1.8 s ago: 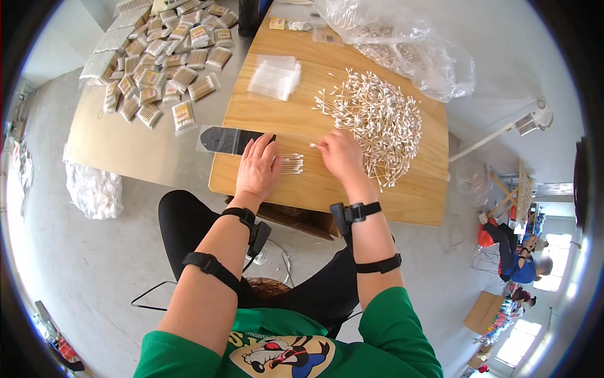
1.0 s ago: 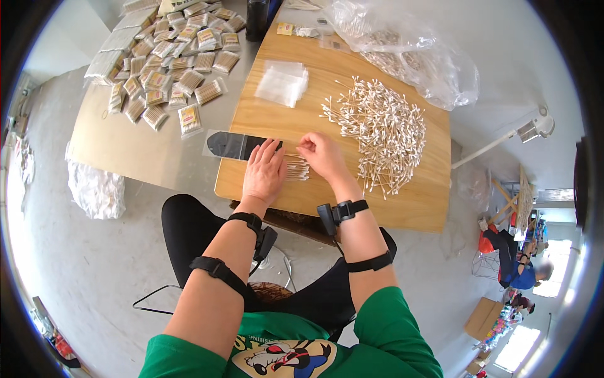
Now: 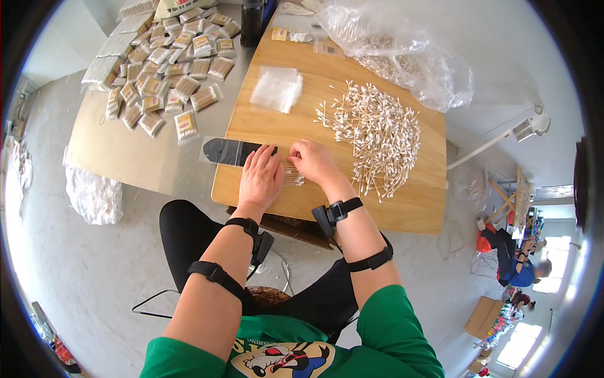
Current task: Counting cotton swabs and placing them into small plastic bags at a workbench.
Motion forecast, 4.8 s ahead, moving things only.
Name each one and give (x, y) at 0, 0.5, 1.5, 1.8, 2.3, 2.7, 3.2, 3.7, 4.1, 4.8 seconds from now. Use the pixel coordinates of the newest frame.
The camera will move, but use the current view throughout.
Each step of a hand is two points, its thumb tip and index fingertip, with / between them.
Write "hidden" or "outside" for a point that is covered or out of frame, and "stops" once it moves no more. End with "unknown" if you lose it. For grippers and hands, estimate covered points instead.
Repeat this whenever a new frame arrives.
left hand: (280, 165)/(278, 154) (282, 168)/(281, 158) (280, 166)/(279, 156) (258, 149)/(262, 134) (260, 148)/(266, 135) (277, 162)/(272, 159) (269, 148)/(263, 147) (266, 139)/(271, 138) (262, 143)/(269, 129) (267, 149)/(265, 132)
right hand: (291, 157)/(295, 157) (321, 124)/(330, 121) (314, 150)/(314, 146) (309, 150)/(301, 142) (311, 151)/(298, 143) (315, 157)/(314, 157) (313, 157)/(313, 160) (316, 153)/(314, 157) (303, 155)/(302, 146) (323, 158)/(315, 151)

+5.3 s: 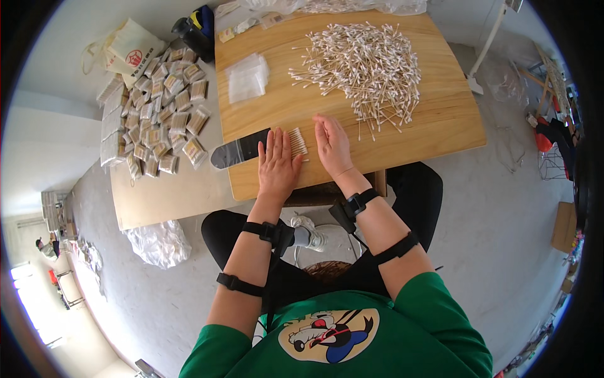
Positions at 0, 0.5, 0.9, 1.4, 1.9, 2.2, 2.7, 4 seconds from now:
right hand: (317, 124)/(316, 118) (326, 137)/(323, 127) (323, 147)/(316, 149) (322, 147)/(314, 146) (319, 147)/(313, 143) (317, 147)/(311, 143) (316, 146)/(309, 139) (313, 135)/(305, 132)

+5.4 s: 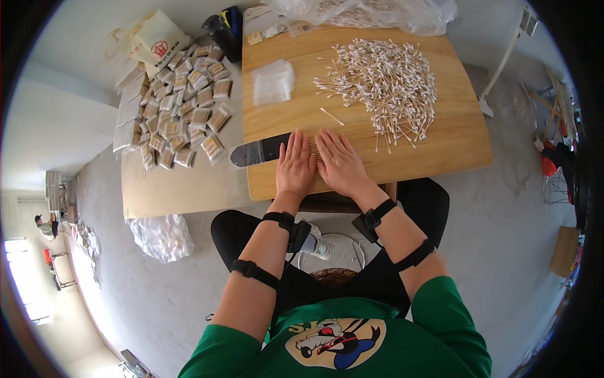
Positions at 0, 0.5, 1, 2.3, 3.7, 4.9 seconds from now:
row of cotton swabs: (312, 149) (313, 147) (310, 151) (276, 146) (253, 152) (253, 154)
single cotton swab: (332, 116) (332, 116) (332, 116) (332, 116) (332, 116) (327, 154)
left hand: (313, 154)/(305, 134) (315, 153)/(307, 133) (273, 150)/(259, 143) (265, 158)/(264, 159) (220, 147)/(239, 128) (324, 155)/(314, 137)
right hand: (321, 160)/(319, 137) (317, 159)/(317, 136) (320, 157)/(319, 133) (285, 153)/(281, 128) (262, 141)/(265, 124) (341, 156)/(343, 155)

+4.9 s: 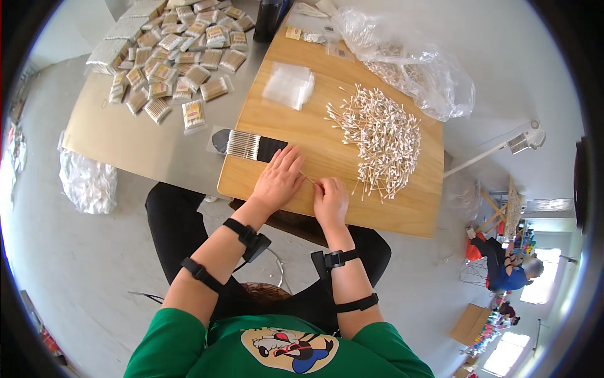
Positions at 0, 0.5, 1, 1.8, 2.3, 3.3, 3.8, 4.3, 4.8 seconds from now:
single cotton swab: (309, 179) (320, 173) (331, 167) stops
thick stack of yellow labels: (293, 33) (293, 33) (293, 33) (310, 121) (322, 279) (338, 328) (342, 338) (341, 338) (334, 339)
left hand: (303, 177)/(302, 156) (301, 173)/(300, 157) (307, 184)/(303, 165) (294, 172)/(296, 165) (317, 289)/(323, 248) (330, 338)/(343, 296) (332, 350)/(346, 305) (331, 351)/(346, 305) (323, 350)/(337, 315)
right hand: (316, 185)/(319, 184) (322, 144)/(327, 141) (302, 54)/(305, 40) (304, 140)/(319, 111) (322, 292)/(346, 265) (332, 311)/(346, 309) (330, 322)/(349, 320) (329, 326)/(351, 324) (327, 330)/(350, 326)

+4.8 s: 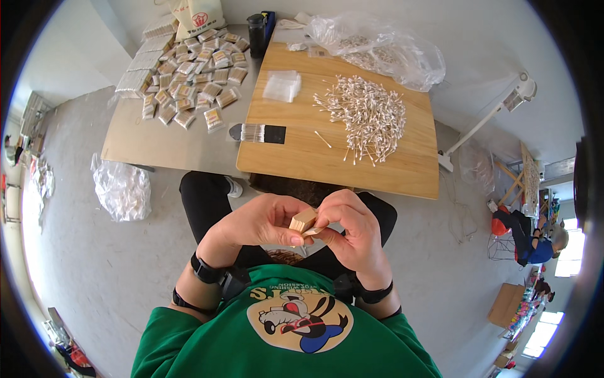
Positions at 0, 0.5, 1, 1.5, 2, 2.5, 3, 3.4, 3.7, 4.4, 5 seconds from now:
thick stack of yellow labels: (303, 220) (297, 223) (267, 174) (271, 85) (276, 61) stops
thin stack of yellow labels: (313, 231) (309, 220) (312, 163) (310, 139) (306, 138) (297, 129) (262, 115) (266, 113) stops
single yellow label: hidden hidden hidden hidden hidden hidden hidden hidden hidden (278, 121) (275, 135)
left hand: (303, 243)/(318, 223) (296, 240)/(316, 226) (263, 168)/(273, 168) (271, 87)/(270, 86) (268, 62)/(264, 55) (238, 138)/(230, 128) unknown
right hand: (310, 235)/(323, 222) (310, 223)/(319, 216) (313, 161)/(317, 162) (309, 146)/(313, 144) (304, 148)/(306, 146) (301, 132)/(303, 131) (271, 122)/(266, 118) (276, 120)/(281, 113) (277, 119)/(284, 116) (278, 114)/(282, 113) (277, 134)/(281, 130)

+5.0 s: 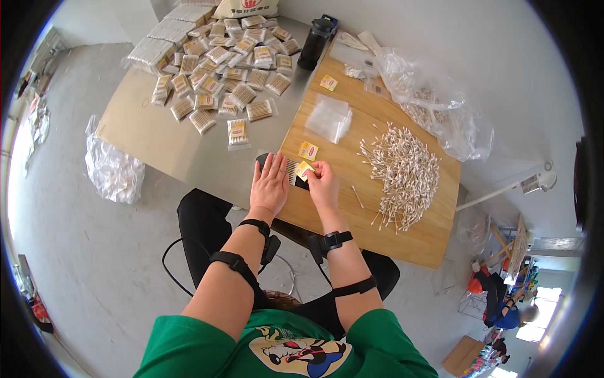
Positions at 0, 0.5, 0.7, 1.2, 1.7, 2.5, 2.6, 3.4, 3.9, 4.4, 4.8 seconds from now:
single yellow label: (304, 170) (295, 171) (291, 168) hidden hidden (285, 169) stops
left hand: (287, 176)/(284, 157) (287, 176)/(284, 157) (287, 177)/(283, 158) (285, 177)/(283, 159) (286, 174)/(280, 155) (278, 174)/(273, 151) (269, 173)/(261, 150) unknown
right hand: (307, 170)/(311, 166) (296, 171)/(299, 169) (292, 168)/(295, 166) (287, 165)/(294, 162) (301, 173)/(306, 163) (284, 183)/(296, 164) (282, 183)/(297, 163) (277, 190)/(300, 168) (278, 184)/(298, 161) (293, 182)/(311, 165) (333, 206)/(343, 198)

